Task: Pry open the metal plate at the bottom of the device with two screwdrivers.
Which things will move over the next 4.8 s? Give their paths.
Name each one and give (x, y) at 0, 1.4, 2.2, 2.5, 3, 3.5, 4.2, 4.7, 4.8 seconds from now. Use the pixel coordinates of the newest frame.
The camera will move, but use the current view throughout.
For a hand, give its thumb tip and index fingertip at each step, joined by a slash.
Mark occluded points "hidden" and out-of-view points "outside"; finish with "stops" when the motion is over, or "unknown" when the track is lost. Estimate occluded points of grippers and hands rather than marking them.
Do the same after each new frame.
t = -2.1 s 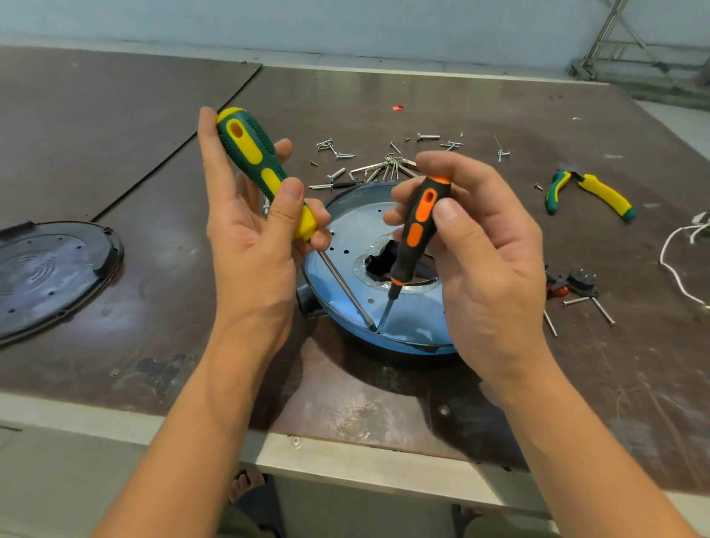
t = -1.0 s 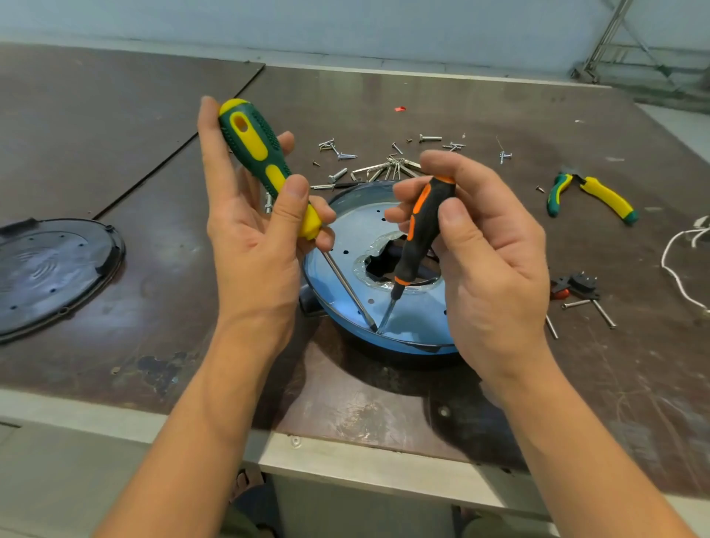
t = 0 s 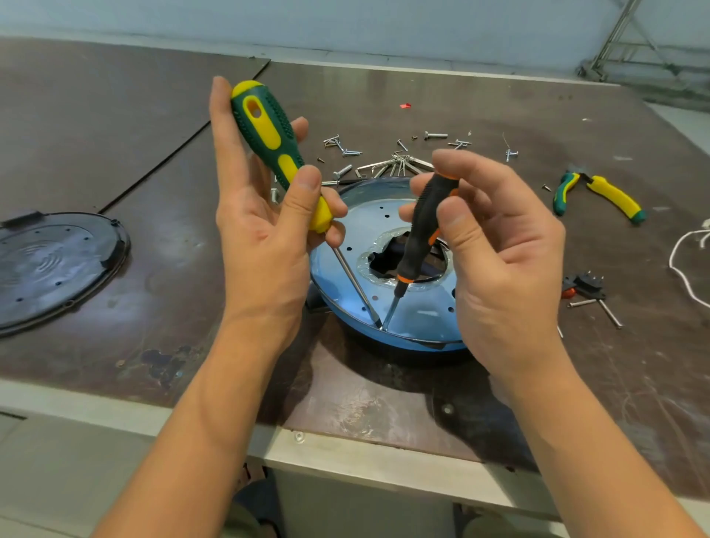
green and yellow screwdriver: (295, 181) (306, 176) (325, 179) (313, 179) (290, 187) (278, 204) (282, 194) (284, 199) (285, 200)
left hand: (313, 167)/(220, 95) (330, 166)/(235, 88) (351, 167)/(269, 78) (337, 165)/(247, 93) (311, 175)/(216, 107) (291, 188)/(211, 139) (301, 182)/(222, 124) (299, 187)/(229, 132) (298, 189)/(230, 135)
right hand: (436, 201)/(436, 158) (433, 201)/(430, 160) (429, 204)/(417, 170) (450, 200)/(430, 165) (413, 206)/(421, 165) (400, 221)/(415, 165) (423, 201)/(419, 171) (442, 195)/(435, 158) (451, 195)/(435, 159)

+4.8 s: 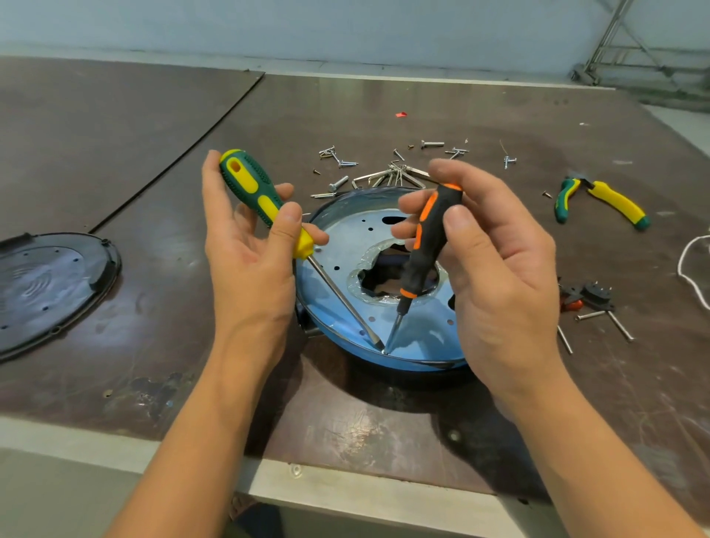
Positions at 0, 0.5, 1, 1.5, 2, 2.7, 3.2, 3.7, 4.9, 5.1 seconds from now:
green and yellow screwdriver: (277, 217) (286, 228) (277, 231) (274, 232) (270, 233) (273, 236) (273, 234) (274, 238) stops
black and orange screwdriver: (426, 250) (409, 258) (422, 255) (430, 255) (423, 256) (425, 257) (428, 250) (426, 255) (433, 249) (418, 248)
left hand: (291, 207)/(219, 153) (296, 210)/(237, 163) (288, 214)/(230, 179) (284, 215)/(223, 179) (283, 217)/(218, 186) (285, 222)/(220, 189) (289, 225)/(227, 188) (287, 227)/(227, 194) (300, 217)/(227, 186) (302, 222)/(230, 194)
right hand: (451, 211)/(433, 174) (401, 225)/(410, 179) (450, 230)/(431, 178) (461, 209)/(436, 179) (426, 211)/(433, 171) (423, 218)/(426, 179) (456, 215)/(434, 174) (427, 214)/(435, 171) (422, 217)/(438, 180) (405, 222)/(418, 172)

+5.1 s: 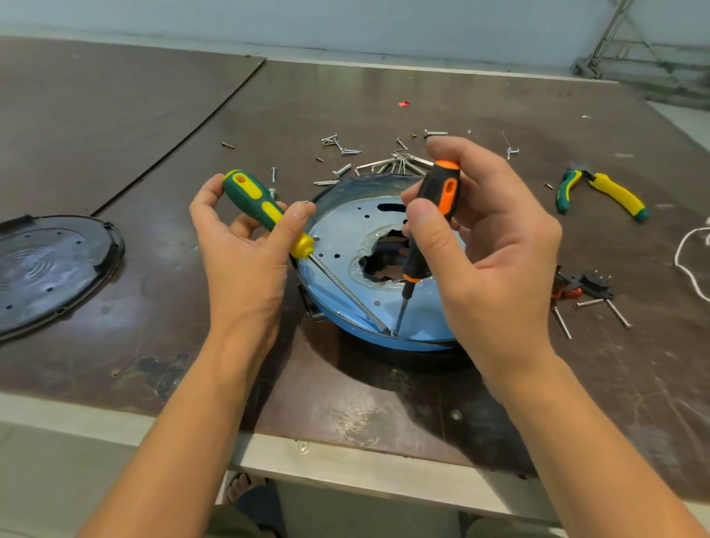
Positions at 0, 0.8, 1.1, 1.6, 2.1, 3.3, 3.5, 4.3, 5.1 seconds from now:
black and orange screwdriver: (426, 230) (438, 232) (433, 233) (441, 235) (445, 238) (433, 236) (429, 237) (436, 233) (438, 232)
left hand: (310, 204)/(237, 177) (296, 203)/(224, 166) (293, 206)/(233, 169) (300, 209)/(244, 168) (292, 205)/(236, 169) (298, 211)/(243, 172) stops
right hand: (414, 203)/(428, 154) (444, 201)/(437, 161) (430, 203)/(443, 155) (462, 200)/(455, 159) (463, 199)/(458, 161) (454, 198)/(442, 157) (430, 197)/(434, 159) (450, 192)/(446, 151) (460, 199)/(446, 152)

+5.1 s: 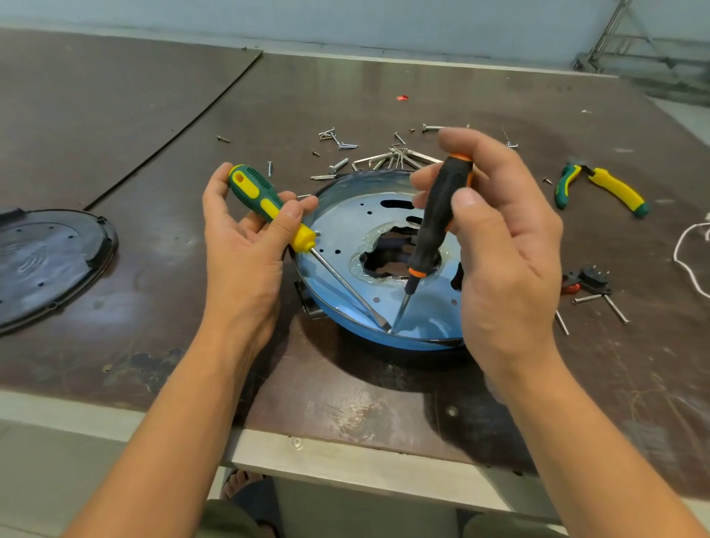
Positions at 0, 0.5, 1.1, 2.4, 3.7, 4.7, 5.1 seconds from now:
right hand: (457, 192)/(442, 144) (431, 192)/(440, 150) (435, 189)/(433, 151) (463, 205)/(458, 137) (442, 192)/(443, 144) (438, 190)/(445, 134) (460, 183)/(454, 136)

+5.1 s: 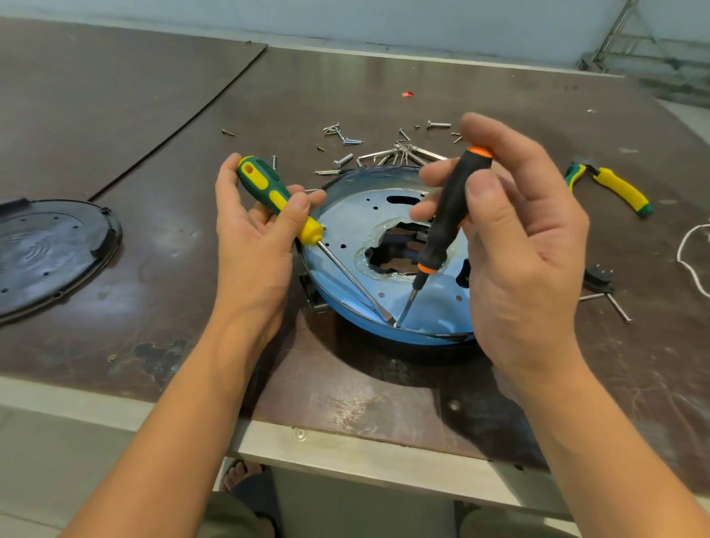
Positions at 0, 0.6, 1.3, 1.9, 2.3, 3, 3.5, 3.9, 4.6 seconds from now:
black and orange screwdriver: (447, 219) (447, 220) (448, 217) (450, 220) (455, 218) stops
right hand: (470, 178)/(464, 130) (451, 182)/(451, 140) (465, 188)/(455, 139) (457, 188)/(456, 139) (474, 191)/(460, 134) (480, 187)/(462, 136) (466, 181)/(461, 133) (489, 179)/(481, 132) (484, 179)/(479, 134)

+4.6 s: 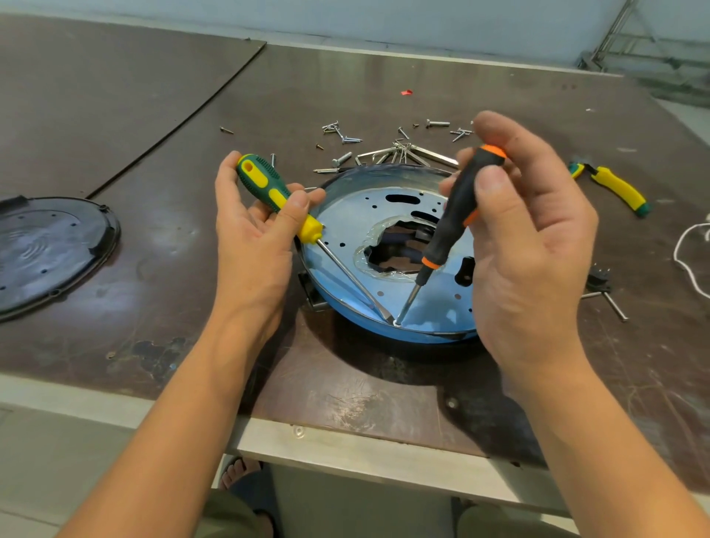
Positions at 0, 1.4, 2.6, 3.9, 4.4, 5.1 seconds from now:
right hand: (481, 177)/(476, 133) (483, 169)/(466, 137) (492, 175)/(482, 131) (459, 167)/(465, 126) (475, 176)/(462, 130) (470, 180)/(464, 133)

